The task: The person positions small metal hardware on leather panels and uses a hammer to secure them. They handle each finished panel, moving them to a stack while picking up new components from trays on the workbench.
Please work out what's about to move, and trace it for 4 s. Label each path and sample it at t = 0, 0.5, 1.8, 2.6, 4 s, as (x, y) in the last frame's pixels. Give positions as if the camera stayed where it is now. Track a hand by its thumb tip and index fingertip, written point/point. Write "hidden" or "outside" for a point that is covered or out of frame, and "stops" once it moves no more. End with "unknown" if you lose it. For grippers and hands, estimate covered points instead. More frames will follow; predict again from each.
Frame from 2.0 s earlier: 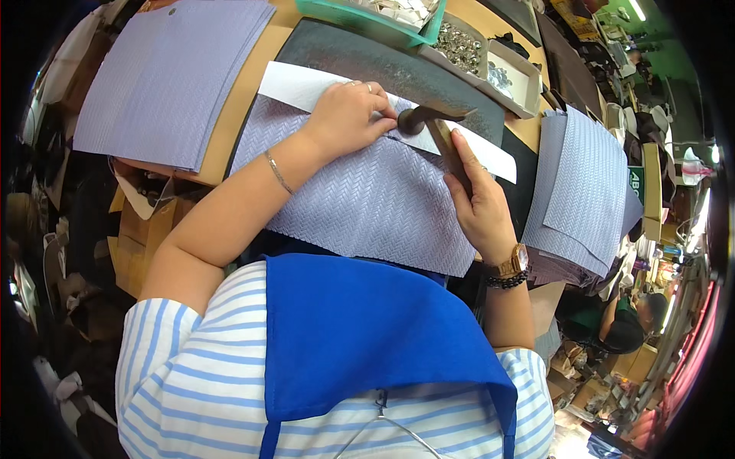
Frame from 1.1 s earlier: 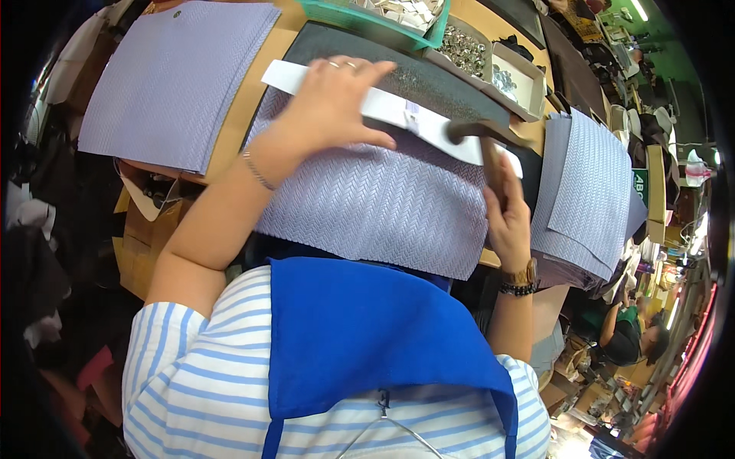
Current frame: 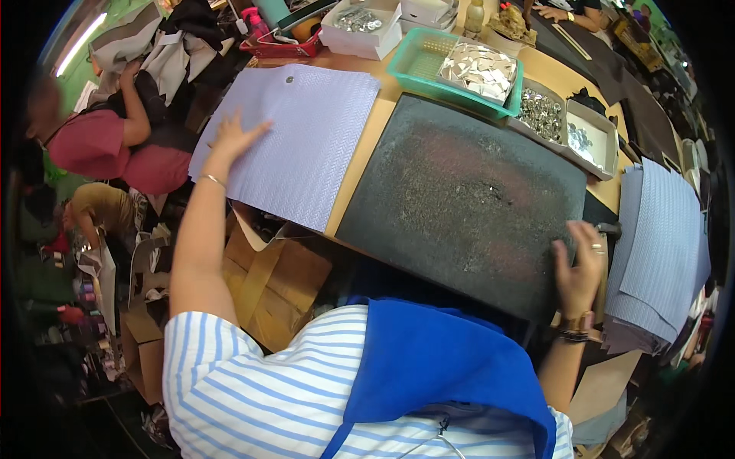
lavender woven leather panel: (287, 143) (282, 133) stops
lavender woven leather panel: (664, 241) (664, 243) (484, 226) (474, 223) (474, 223)
small metal snap: hidden hidden hidden (512, 171) (504, 158)
left hand: (269, 126)/(236, 104) (281, 111)/(256, 96) (458, 185)/(464, 156) (505, 172)/(510, 164) (497, 156)/(500, 157)
right hand: (564, 243)/(573, 222) (657, 253)/(666, 247) (542, 129)/(543, 126) (521, 166)/(516, 160) (504, 171)/(510, 154)

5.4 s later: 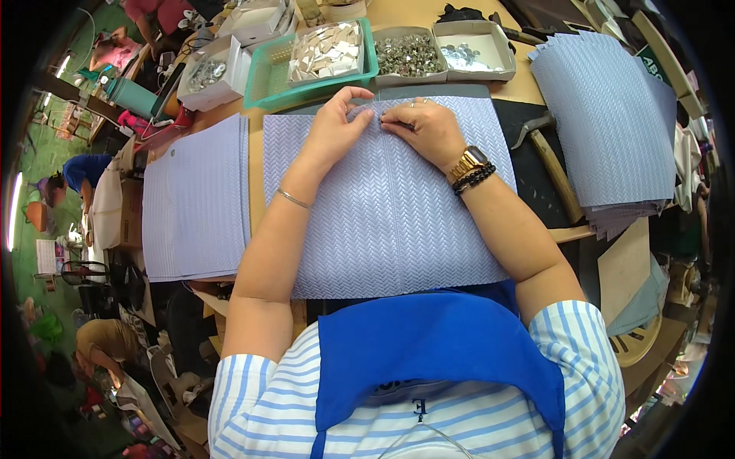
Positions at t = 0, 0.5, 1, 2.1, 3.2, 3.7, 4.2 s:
lavender woven leather panel: (388, 197) (396, 190) (391, 203) (389, 218) (397, 222) stops
small metal snap: (380, 118) (390, 132) (401, 148) hidden hidden hidden hidden
small white backing square: hidden hidden hidden (351, 83) (401, 164) stops
left hand: (373, 113)/(369, 97) (391, 130)/(395, 108) (389, 152)/(388, 146) (393, 173)/(390, 152) (394, 165)/(385, 149) stops
right hand: (388, 126)/(389, 118) (403, 129)/(397, 108) (412, 149)/(407, 142) (358, 82)/(356, 79) (406, 161)/(412, 153) (404, 156)/(412, 149) (404, 156)/(411, 146)

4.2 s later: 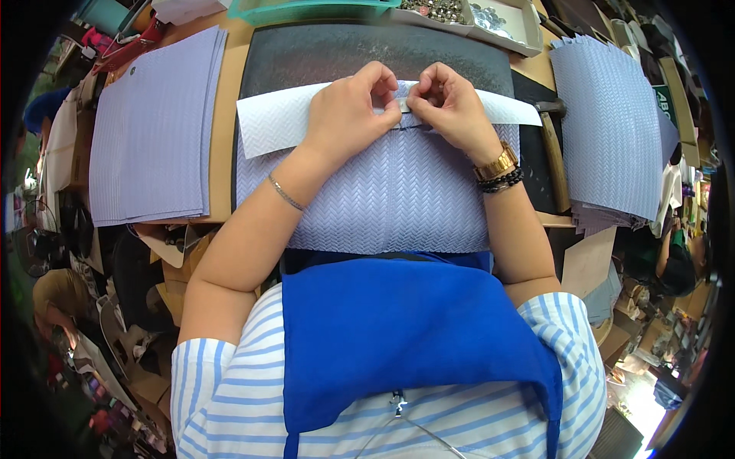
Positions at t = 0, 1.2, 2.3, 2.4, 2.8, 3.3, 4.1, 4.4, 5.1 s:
wooden-handled hammer: (554, 150) (554, 150) (554, 150) (554, 150) (554, 150) (554, 150) (528, 127) (463, 129) (428, 108)
lavender woven leather panel: (385, 172) (383, 180) (372, 176) (387, 175) (372, 180) (372, 182) (376, 184) (377, 180) (368, 189)
flat metal washer: hidden hidden hidden (505, 22) (401, 102) (401, 106) (401, 106) hidden hidden
left hand: (397, 105)/(386, 89) (395, 106)/(388, 95) (393, 112)/(388, 105) (406, 110)/(402, 103) (391, 109)/(391, 92) (396, 108)/(395, 100) (398, 108)/(395, 99) (397, 110)/(392, 102) (403, 120)/(377, 46)
right hand: (408, 99)/(418, 90) (405, 107)/(406, 97) (480, 24)/(485, 23) (500, 22)/(503, 19) (419, 99)/(409, 90) (456, 104)/(463, 82) (517, 157)/(524, 124) (468, 165)/(473, 114) (469, 144)/(433, 100)

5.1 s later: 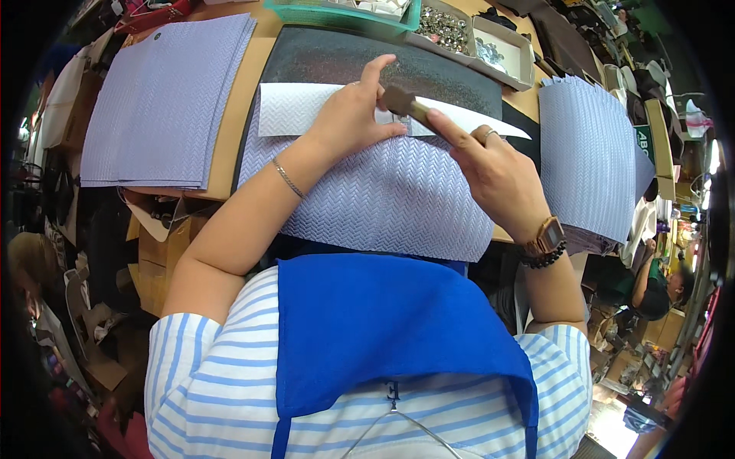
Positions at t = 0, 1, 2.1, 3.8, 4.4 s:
wooden-handled hammer: (430, 119) (528, 168) stops
lavender woven leather panel: (377, 174) (367, 149) (154, 90) stops
lavender woven leather panel: (590, 152) (590, 152) (593, 150) (341, 134) (343, 140)
left hand: (403, 129)/(392, 61) (276, 101)/(281, 94) (275, 116)/(270, 82) (221, 126)/(200, 107) (341, 80)/(338, 58)
right hand: (461, 154)/(437, 111) (573, 158)/(588, 145) (582, 155)/(594, 152) (443, 33)/(443, 30) (415, 18)/(415, 8)

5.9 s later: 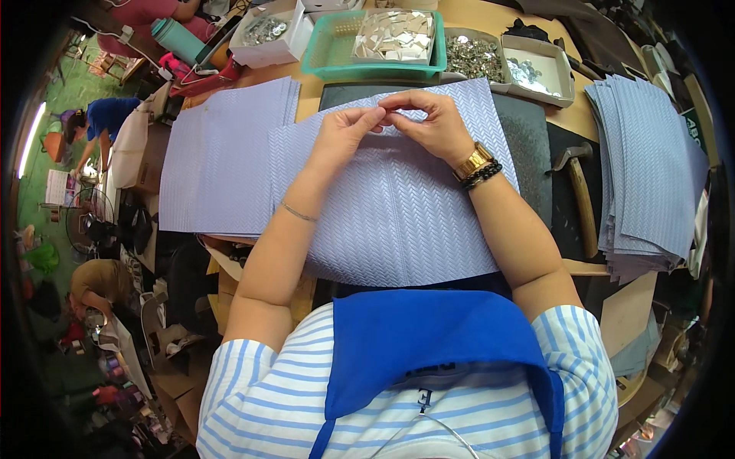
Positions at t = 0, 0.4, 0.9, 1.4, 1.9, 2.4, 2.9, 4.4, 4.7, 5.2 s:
lavender woven leather panel: (393, 189) (393, 189) (393, 189) (393, 189) (393, 189) (395, 189) (398, 188) (410, 214) (407, 216) (415, 219)
small white backing square: hidden hidden hidden hidden hidden hidden hidden hidden (410, 70) (431, 173)
left hand: (380, 112)/(386, 113) (379, 107)/(384, 111) (374, 105)/(381, 105) (371, 104)/(369, 95) (366, 111)/(357, 94) (366, 103)/(364, 86) (373, 116)/(367, 89) (431, 178)/(428, 173) (429, 182)/(427, 153) (424, 172)/(422, 143)
right hand: (388, 117)/(381, 101) (387, 114)/(381, 99) (384, 115)/(378, 97) (382, 111)/(379, 95) (386, 114)/(389, 103) (381, 116)/(380, 108) (384, 107)/(381, 90) (415, 23)/(417, 23) (423, 62)/(418, 59) (439, 169)/(438, 159)

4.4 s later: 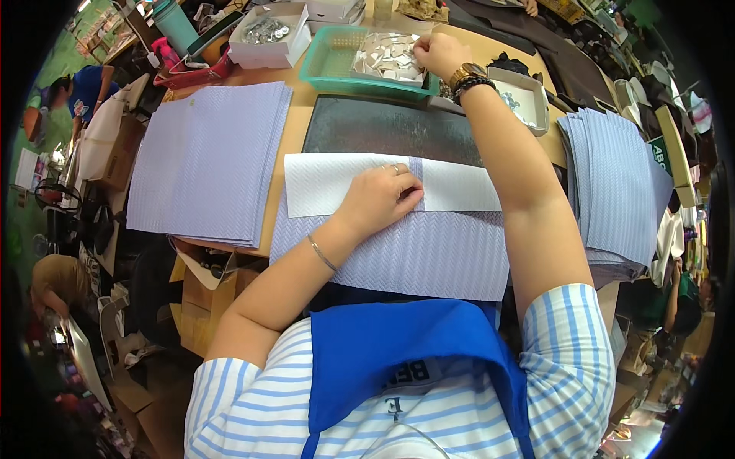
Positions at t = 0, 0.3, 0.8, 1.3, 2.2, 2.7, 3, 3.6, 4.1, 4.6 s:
lavender woven leather panel: (396, 226) (393, 228) (401, 231) (404, 230) (403, 230) (405, 232) (409, 224) (410, 227) (420, 224) (429, 224)
small white backing square: hidden (411, 91) (418, 190) (418, 191) (417, 192) (417, 194) (476, 147) stops
left hand: (420, 194)/(417, 189) (417, 197)/(417, 170) (413, 188)/(413, 160) (412, 188)/(411, 166) (413, 191)/(410, 166) (411, 187)/(414, 166) (420, 191)/(417, 185) (461, 140)/(459, 132) (468, 109)/(465, 103) (526, 131)/(506, 119)
right hand: (417, 48)/(418, 48) (427, 86)/(421, 82) (427, 186)/(427, 176) (424, 187)/(429, 179) (424, 188)/(428, 177) (425, 187)/(427, 174) (478, 145)/(481, 137) (461, 196)/(464, 183) stops

